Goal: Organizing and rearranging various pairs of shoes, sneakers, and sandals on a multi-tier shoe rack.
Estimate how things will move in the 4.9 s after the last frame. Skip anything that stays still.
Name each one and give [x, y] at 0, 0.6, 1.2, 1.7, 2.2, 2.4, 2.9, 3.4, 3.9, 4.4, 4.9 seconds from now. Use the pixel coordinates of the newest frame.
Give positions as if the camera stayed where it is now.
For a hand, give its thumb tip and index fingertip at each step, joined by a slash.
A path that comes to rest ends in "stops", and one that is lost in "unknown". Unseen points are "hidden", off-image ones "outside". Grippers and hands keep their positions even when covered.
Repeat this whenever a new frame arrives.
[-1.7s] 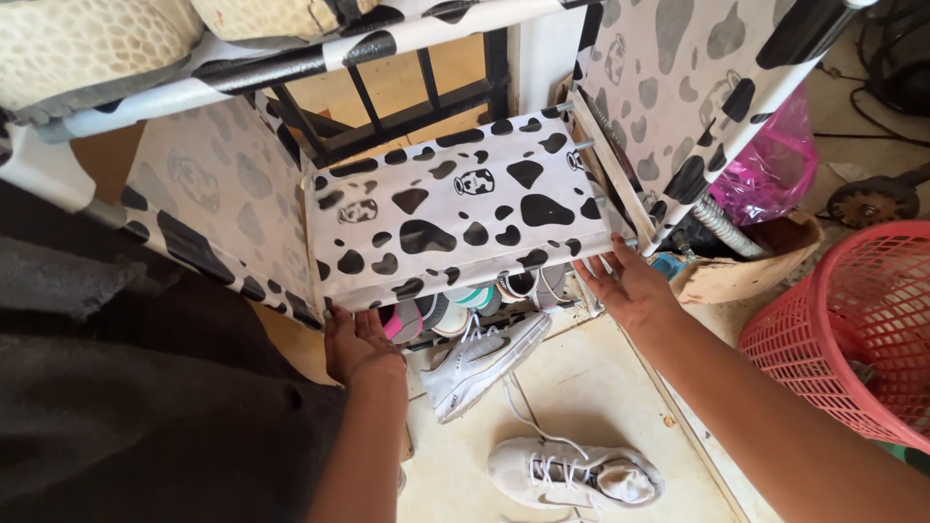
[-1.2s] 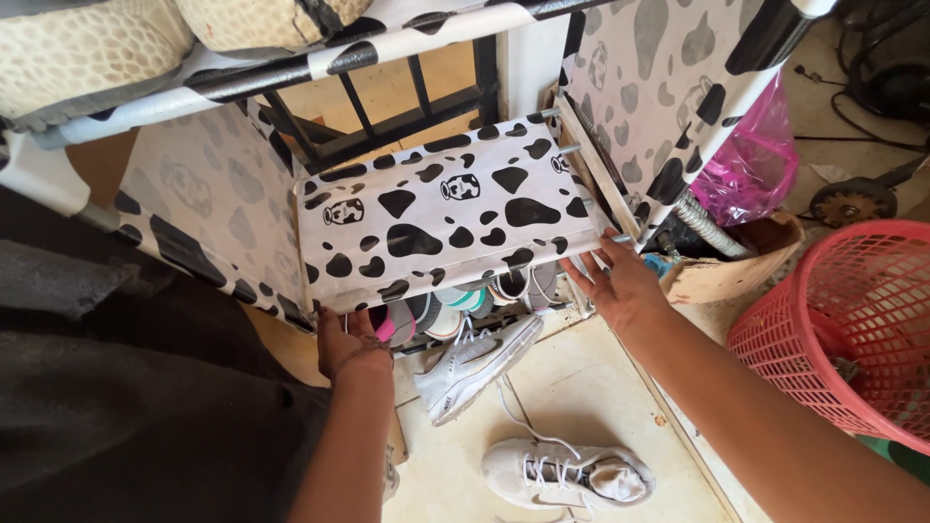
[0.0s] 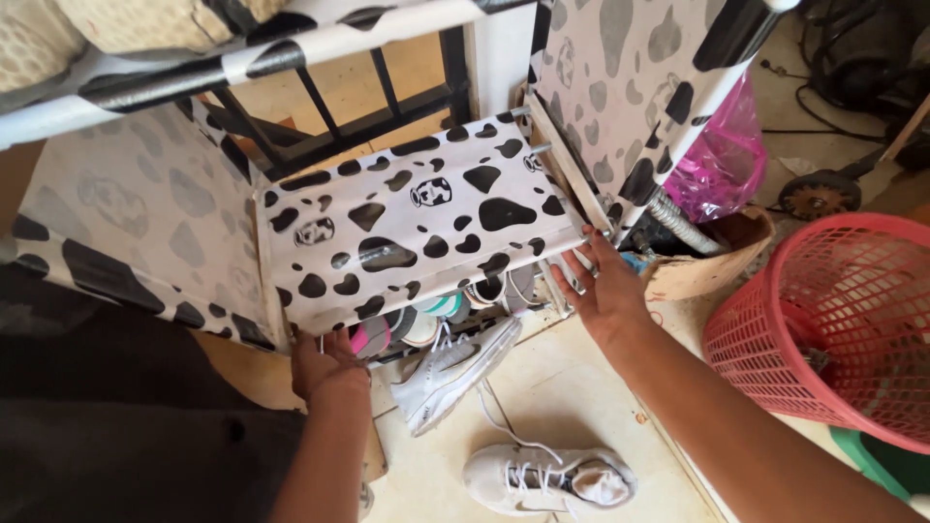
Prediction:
left hand: [300, 333]/[310, 334] [297, 326]/[302, 321] [297, 326]/[304, 322] [309, 323]/[310, 318] [304, 331]/[310, 326] [306, 331]/[314, 325] [531, 310]/[531, 294] [592, 249]/[604, 232] [600, 243]/[608, 235] [597, 241]/[602, 234] [597, 247]/[599, 233]
right hand: [596, 236]/[585, 233] [598, 237]/[588, 238] [596, 236]/[587, 238] [596, 236]/[587, 238] [594, 239]/[587, 241] [593, 240]/[587, 242] [589, 250]/[589, 247] [601, 251]/[590, 248] [625, 243]/[630, 238] [622, 244]/[626, 238] [617, 244]/[622, 237]

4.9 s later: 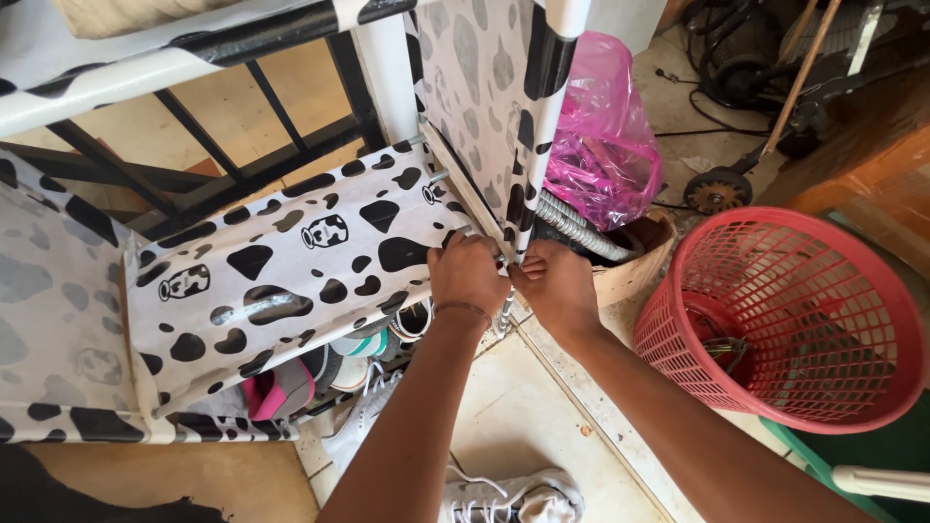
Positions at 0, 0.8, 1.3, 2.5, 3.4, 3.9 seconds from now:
cow-print fabric shelf panel: [307, 273] [301, 274] [307, 275] [318, 277] [333, 265] [316, 273]
left hand: [497, 275]/[498, 261] [490, 273]/[497, 263] [494, 273]/[502, 266] [486, 290]/[484, 232] [212, 397]/[221, 390] [186, 431]/[165, 434]
right hand: [512, 272]/[517, 264] [505, 275]/[511, 262] [512, 277]/[518, 263] [510, 283]/[523, 272] [379, 311]/[375, 323] [220, 388]/[221, 394]

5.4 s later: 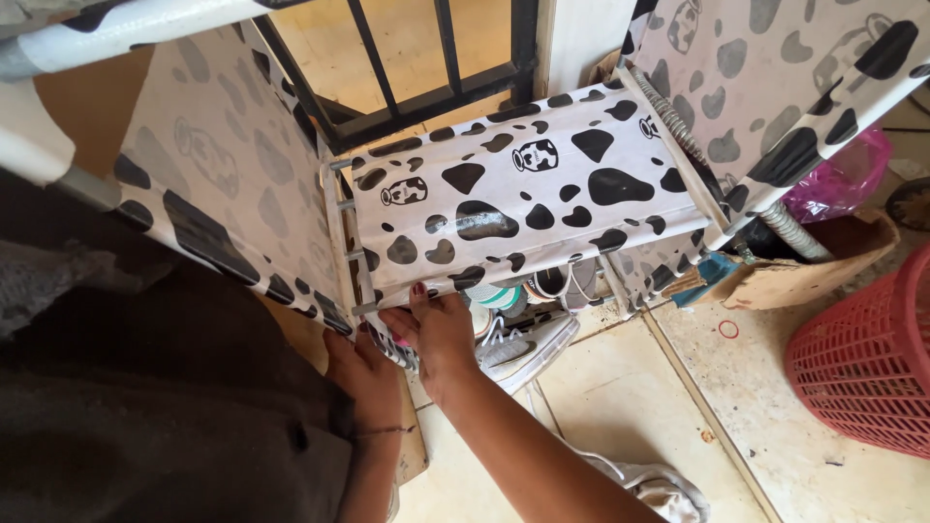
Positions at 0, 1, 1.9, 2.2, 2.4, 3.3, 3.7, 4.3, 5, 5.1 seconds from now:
cow-print fabric shelf panel: [517, 195] [509, 203] [512, 125] stops
white Nike sneaker: [520, 352] [520, 352] [520, 352] [520, 352] [520, 352] [520, 352] [542, 367] [564, 412] [576, 420] [570, 397]
white Nike sneaker: [651, 491] [651, 491] [651, 491] [651, 491] [651, 491] [646, 490] [636, 471] [679, 496] outside outside
left hand: [360, 332]/[351, 325] [357, 307]/[324, 308] [401, 364]/[346, 333] [488, 393]/[425, 363] [508, 409]/[451, 370] [504, 425]/[470, 389] [479, 396]/[476, 356] [536, 486]/[533, 459] outside outside/[547, 509]
right hand: [418, 286]/[411, 291] [412, 295]/[409, 295] [494, 317]/[477, 329] [595, 388]/[575, 399] [622, 412]/[601, 407] [670, 514]/[663, 486] outside/[658, 486] outside outside/[751, 506] outside/[755, 484]

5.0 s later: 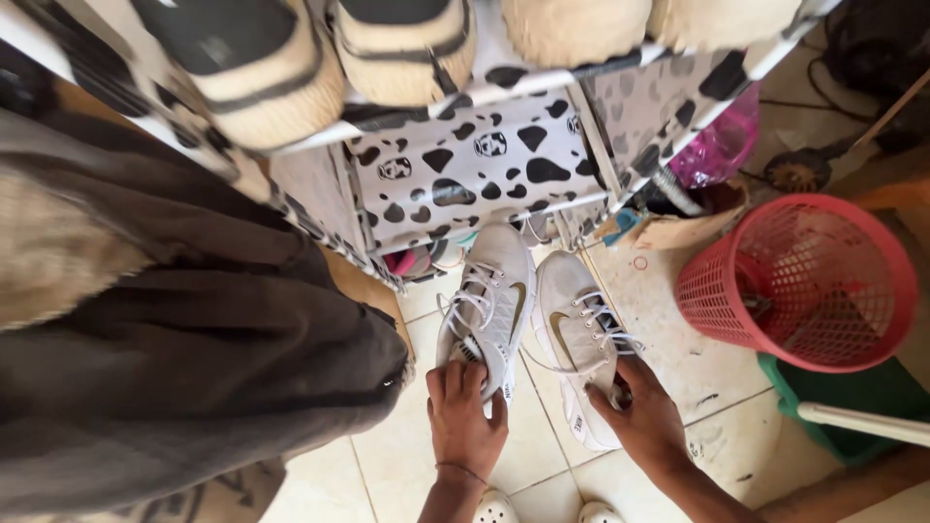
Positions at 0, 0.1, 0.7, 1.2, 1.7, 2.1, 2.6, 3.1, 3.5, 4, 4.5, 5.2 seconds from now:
white Nike sneaker: [487, 308] [480, 295] [404, 194] [373, 162] [373, 163] [375, 164] [375, 166] [399, 168] [450, 154] [460, 149] [447, 159] [451, 185]
white Nike sneaker: [580, 341] [578, 329] [480, 176] [433, 166] [429, 165] [430, 160] [439, 159] [456, 150] [516, 124] [523, 121] [473, 154] [349, 183]
left hand: [498, 399]/[486, 380] [493, 387]/[480, 367] [436, 261]/[415, 238] [409, 206]/[389, 184] [405, 210]/[385, 189] [411, 209]/[386, 191] [413, 205]/[385, 189] [427, 216]/[413, 192] [481, 207]/[465, 181] [484, 211]/[477, 176] [437, 185]/[445, 168] [342, 201]/[353, 189]
right hand: [590, 392]/[604, 370] [589, 378]/[604, 356] [505, 225]/[519, 202] [447, 177]/[461, 157] [439, 194]/[448, 136] [447, 215]/[446, 146] [455, 208]/[451, 145] [474, 201]/[471, 147] [518, 180]/[521, 121] [518, 178]/[510, 114] [481, 197]/[479, 130] [366, 245]/[336, 200]

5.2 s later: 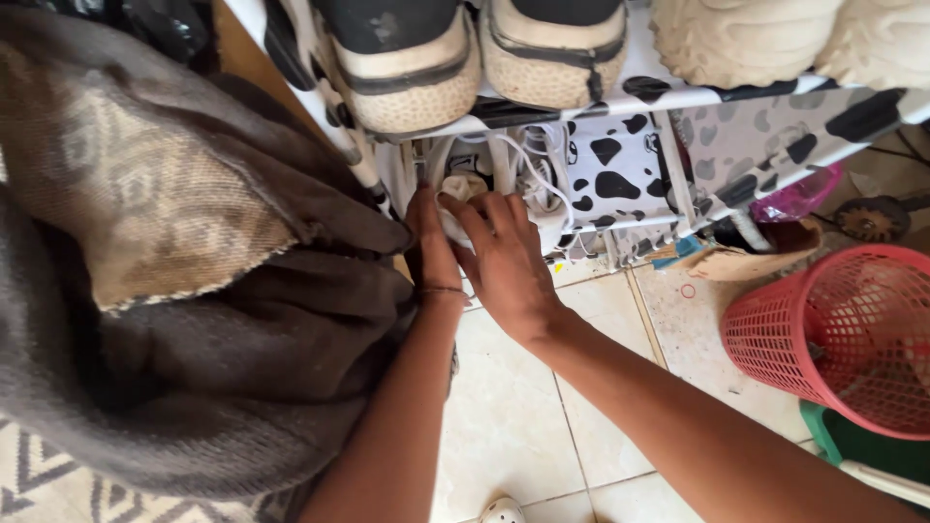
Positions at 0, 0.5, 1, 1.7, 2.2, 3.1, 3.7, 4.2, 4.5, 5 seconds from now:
white Nike sneaker: [541, 196] [541, 196] [541, 196] [528, 176] [500, 181] [508, 173] [533, 191] stops
white Nike sneaker: [462, 182] [346, 179] [354, 172] [422, 186] hidden hidden hidden hidden hidden hidden
left hand: [426, 194]/[433, 182] [431, 193]/[426, 184] [442, 200]/[449, 201] [469, 219]/[461, 209] [450, 215]/[434, 196] [446, 229]/[444, 192] [480, 211]/[452, 148] [484, 235]/[502, 186] [503, 174]/[542, 74] unknown
right hand: [459, 247]/[445, 196] [452, 239]/[436, 201] [447, 263]/[441, 211] [526, 241]/[528, 194] [506, 240]/[504, 207] [518, 232]/[503, 193] [581, 209]/[559, 140] [750, 193]/[741, 94] outside unknown

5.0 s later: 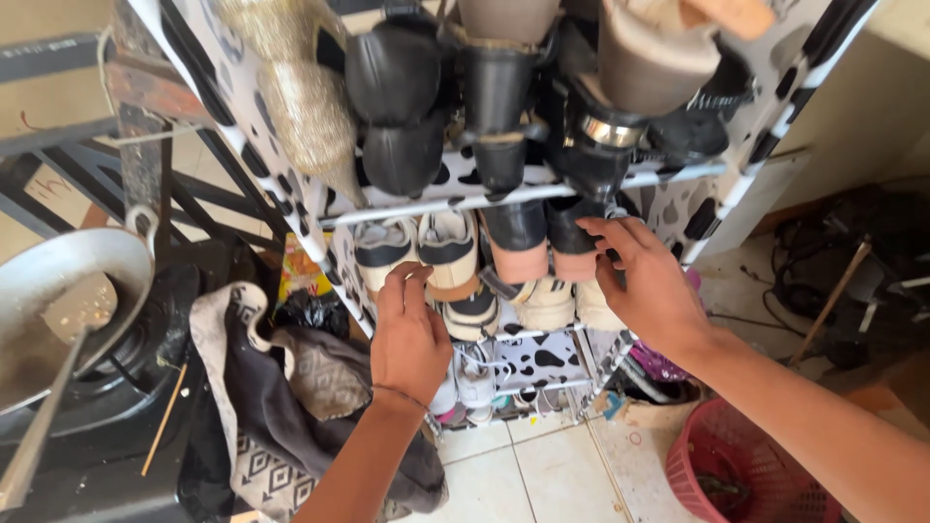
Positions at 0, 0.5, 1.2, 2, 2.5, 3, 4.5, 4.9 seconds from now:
black loafer with pink sole: [516, 237] [516, 237] [525, 221] [524, 232] [512, 260] [511, 314] [515, 432] [523, 423]
black loafer with pink sole: [574, 237] [574, 237] [571, 219] [592, 234] [595, 260] [597, 312] [588, 429] [579, 420]
left hand: [427, 314]/[429, 270] [474, 271]/[482, 228] [535, 221]/[508, 187] [543, 277]/[518, 243] [531, 352]/[505, 320] [533, 439]/[509, 414] outside [540, 504]/[526, 478]
right hand: [604, 262]/[584, 223] [596, 257]/[590, 208] [576, 230]/[581, 200] [596, 288]/[604, 248] [604, 361]/[617, 330] [611, 452]/[629, 430] outside [598, 509]/[601, 483]

